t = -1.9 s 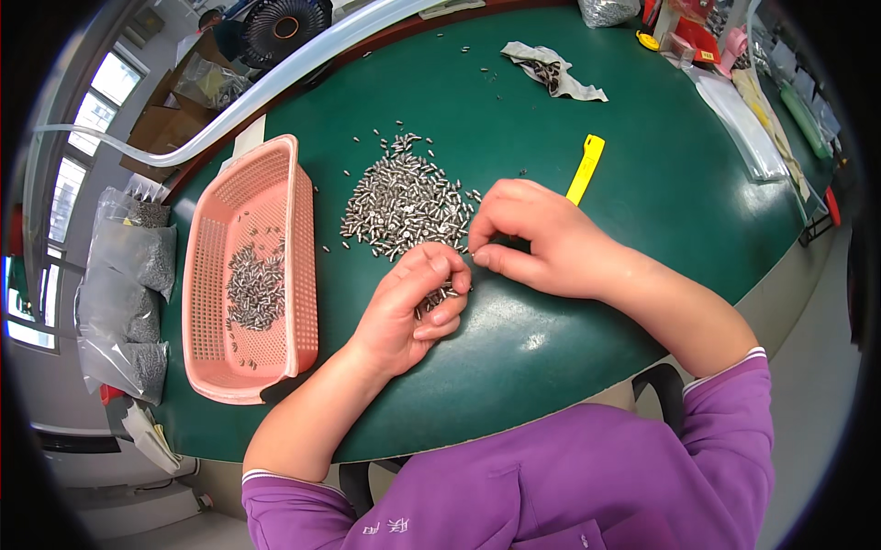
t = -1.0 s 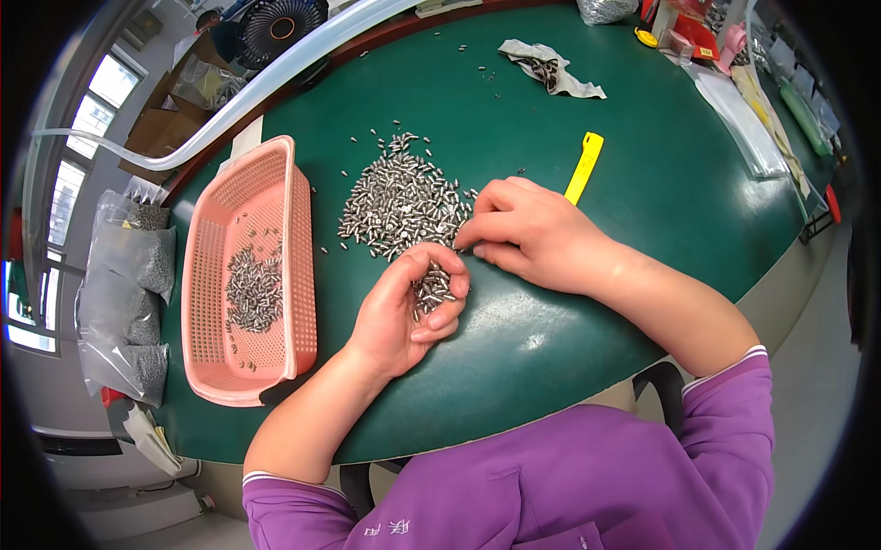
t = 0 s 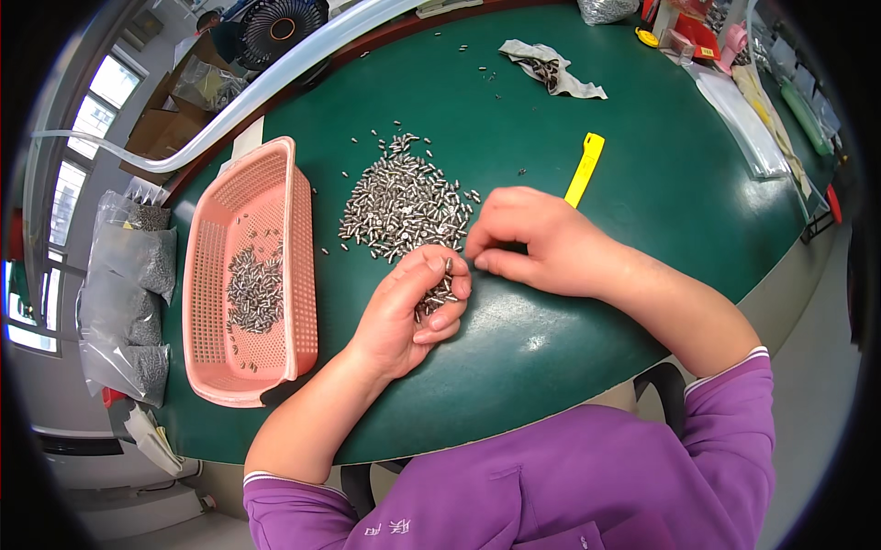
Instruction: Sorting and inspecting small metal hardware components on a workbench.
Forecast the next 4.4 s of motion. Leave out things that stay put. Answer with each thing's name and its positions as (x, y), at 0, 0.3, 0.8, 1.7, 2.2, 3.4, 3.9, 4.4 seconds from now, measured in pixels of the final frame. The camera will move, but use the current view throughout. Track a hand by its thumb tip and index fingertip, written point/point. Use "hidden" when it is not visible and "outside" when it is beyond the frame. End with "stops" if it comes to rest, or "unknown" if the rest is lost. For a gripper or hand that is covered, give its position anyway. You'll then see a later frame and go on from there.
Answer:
left hand: (438, 257)/(453, 266) (426, 255)/(448, 266) (446, 261)/(457, 263) (423, 249)/(451, 265) (450, 267)/(454, 259) (429, 250)/(454, 264) (452, 266)/(462, 266) (445, 261)/(459, 272)
right hand: (486, 262)/(481, 252) (487, 292)/(484, 281) (484, 260)/(482, 246) (486, 259)/(466, 247) (476, 261)/(472, 253) (489, 250)/(487, 239) (473, 282)/(476, 260) (481, 253)/(465, 234)

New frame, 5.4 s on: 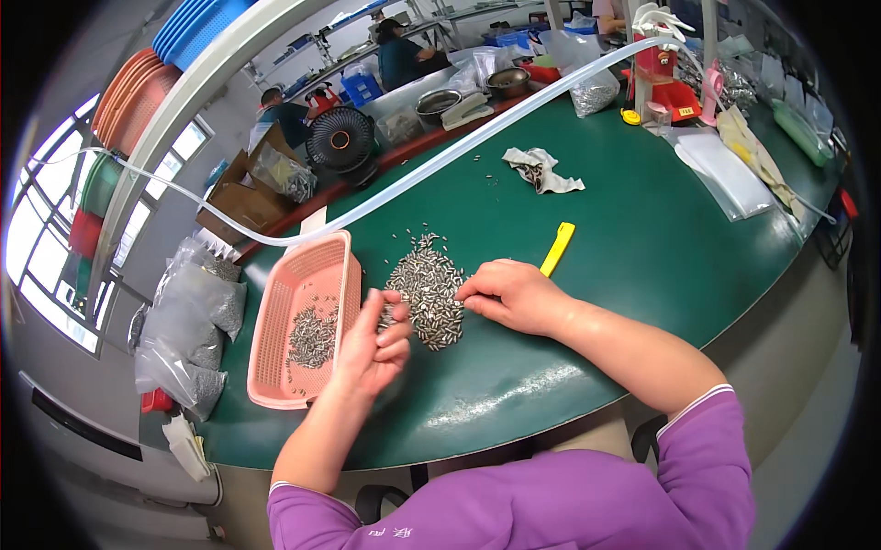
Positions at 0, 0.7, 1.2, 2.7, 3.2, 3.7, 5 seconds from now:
yellow utility knife: (557, 249) (557, 249) (557, 249) (557, 249) (557, 249) (557, 249) (448, 196)
left hand: (368, 289)/(388, 294) (295, 297)/(295, 291) (457, 334)/(440, 287) (448, 323)/(459, 331) (443, 319)/(456, 325) (443, 322)/(455, 327) (443, 320)/(461, 331)
right hand: (469, 305)/(464, 297) (466, 300)/(464, 295) (492, 282)/(480, 270) (480, 309)/(471, 300) (484, 305)/(477, 296) (462, 317)/(460, 309) (462, 196)/(462, 201)

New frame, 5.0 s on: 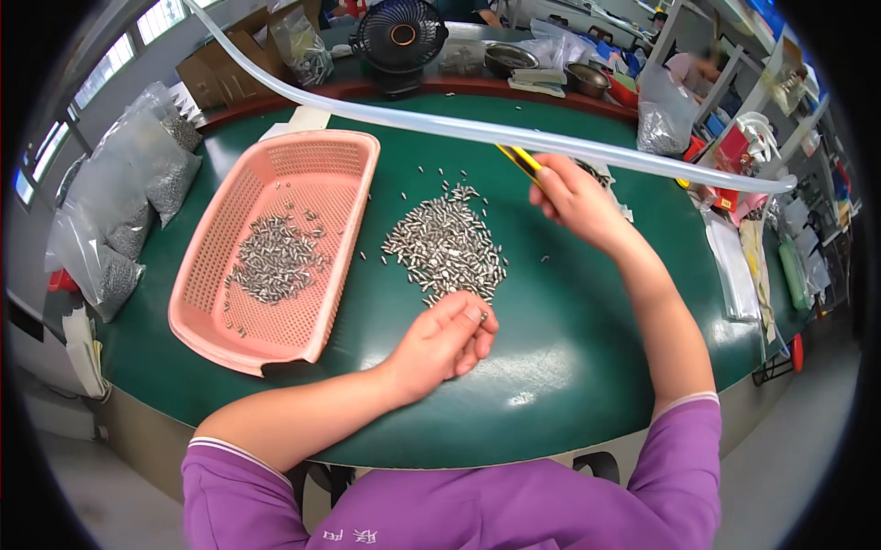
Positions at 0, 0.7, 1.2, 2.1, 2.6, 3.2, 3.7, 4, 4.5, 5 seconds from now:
yellow utility knife: (524, 161) (393, 76) (437, 91) (596, 237) stops
left hand: (478, 303)/(492, 324) (487, 313)/(500, 328) (491, 314)/(504, 326) (467, 296)/(479, 308) (472, 297)/(485, 309) (489, 313)/(498, 322) (480, 301)/(495, 318) (490, 312)/(499, 310) (485, 308)/(498, 316) (483, 310)/(500, 309)
right hand: (541, 169)/(530, 173) (402, 90)/(405, 81) (448, 111)/(450, 91) (558, 240)/(551, 227) (526, 286)/(529, 275) (508, 322)/(505, 306) (526, 294)/(520, 280) (515, 303)/(513, 293) (515, 297)/(513, 282) (514, 300)/(515, 291)

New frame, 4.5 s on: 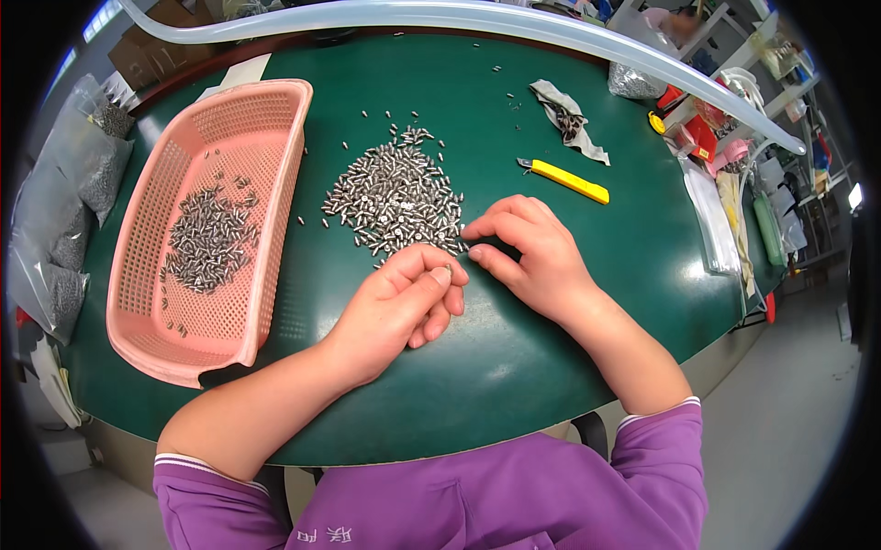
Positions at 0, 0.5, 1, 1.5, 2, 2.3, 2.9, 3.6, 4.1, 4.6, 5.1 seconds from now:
small handful of metal parts: (440, 275) (429, 276) (429, 279) (430, 282) (431, 286) (429, 286) (447, 281) (431, 282) (437, 294) (434, 293) (426, 280)
left hand: (443, 270)/(460, 278) (442, 273)/(462, 269) (449, 273)/(462, 274) (436, 257)/(463, 272) (461, 284)/(458, 283) (463, 287)/(460, 282) (447, 270)/(468, 285) (454, 278)/(465, 280) (438, 263)/(461, 280) (432, 263)/(458, 277) (454, 277)/(462, 269)
right hand: (479, 253)/(475, 235) (478, 257)/(478, 246) (480, 253)/(472, 237) (478, 260)/(476, 249) (468, 277)/(475, 264) (465, 282)/(464, 269) (474, 259)/(467, 243) (469, 280)/(465, 264) (479, 259)/(465, 239) (479, 253)/(473, 239) (465, 273)/(459, 262)

